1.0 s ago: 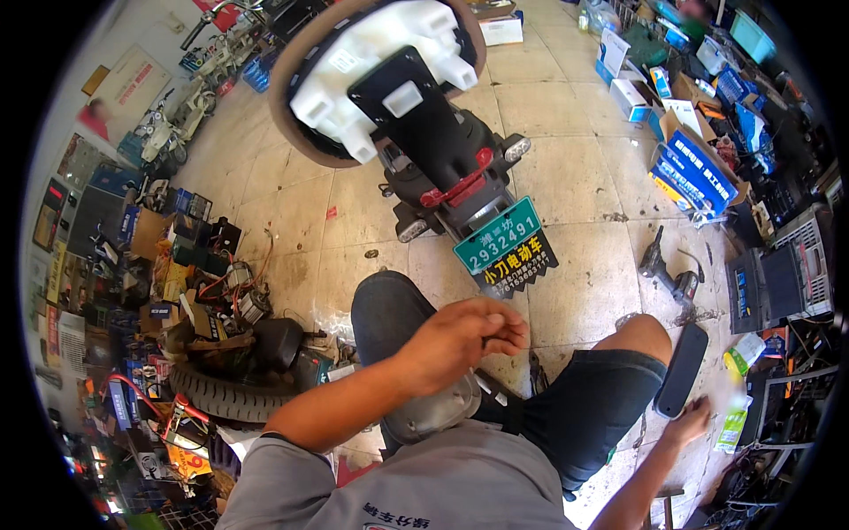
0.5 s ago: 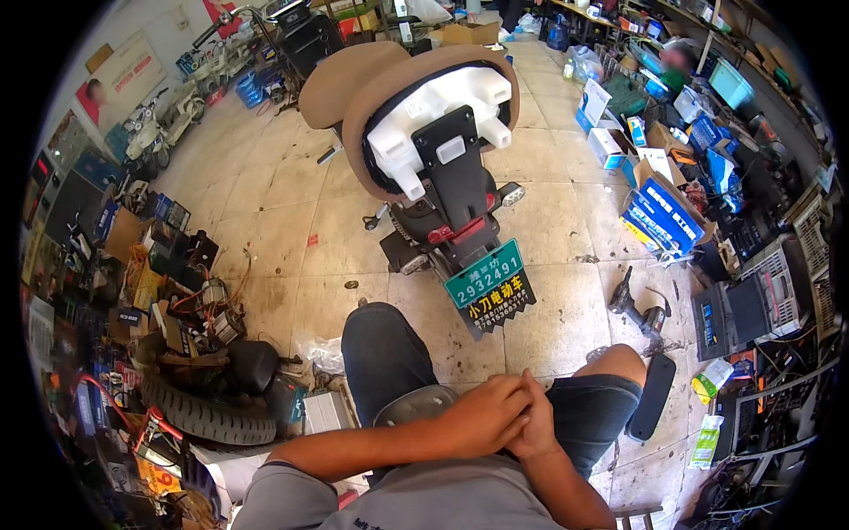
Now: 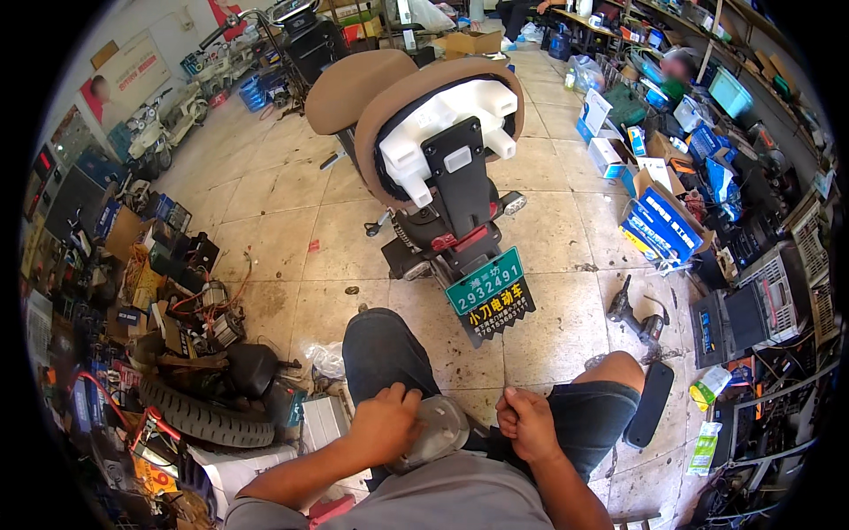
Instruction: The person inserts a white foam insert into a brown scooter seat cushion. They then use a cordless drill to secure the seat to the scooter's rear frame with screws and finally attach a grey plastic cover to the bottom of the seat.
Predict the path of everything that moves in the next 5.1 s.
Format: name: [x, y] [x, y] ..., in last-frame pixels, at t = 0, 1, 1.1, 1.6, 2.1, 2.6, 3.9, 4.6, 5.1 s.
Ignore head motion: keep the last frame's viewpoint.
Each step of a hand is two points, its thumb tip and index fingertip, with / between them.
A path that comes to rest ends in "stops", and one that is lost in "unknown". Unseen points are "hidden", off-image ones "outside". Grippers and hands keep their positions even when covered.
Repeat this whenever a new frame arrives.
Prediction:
grey plastic cover: [427, 432] [514, 329] [518, 320] [515, 316] [524, 308] [565, 278] [482, 288] [502, 305] [491, 260]
left hand: [422, 424]/[414, 396] [450, 302]/[454, 277] [457, 311]/[458, 282] [472, 334]/[466, 284] [457, 300]/[460, 272] [474, 266]/[474, 256] [433, 250]/[492, 244] [422, 251]/[502, 253] [464, 318]/[454, 277]
right hand: [511, 388]/[504, 408] [529, 375]/[517, 346] [531, 368]/[520, 339] [528, 361]/[515, 341] [522, 375]/[515, 329] [556, 356]/[536, 299] [514, 341]/[505, 298] [544, 335]/[553, 269] [544, 267]/[555, 171]

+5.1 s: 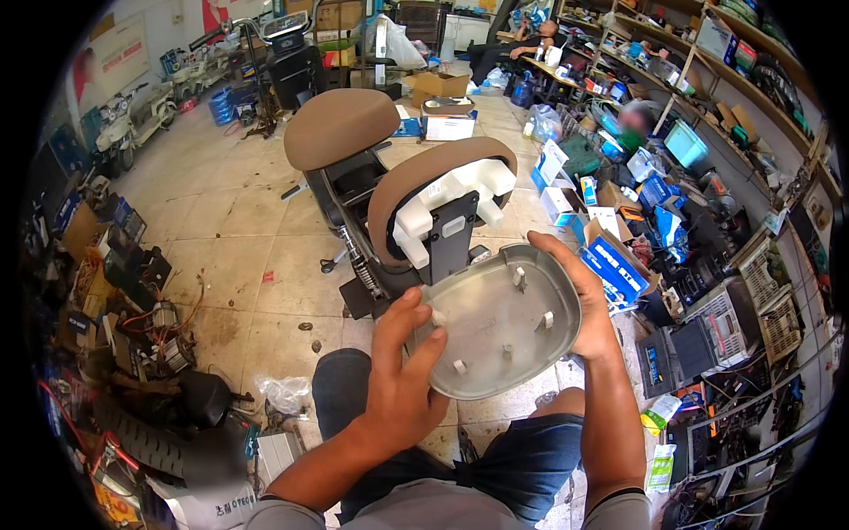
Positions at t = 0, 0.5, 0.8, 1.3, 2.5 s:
grey plastic cover: [494, 322] [491, 297] [476, 238] [469, 231] [461, 222]
left hand: [444, 365]/[447, 331] [442, 342]/[405, 318] [440, 304]/[384, 256] [439, 292]/[382, 244] [472, 273]/[393, 197]
right hand: [516, 319]/[531, 236] [510, 290]/[518, 218] [518, 258]/[513, 219] [516, 240]/[516, 214] [547, 146]/[490, 169]

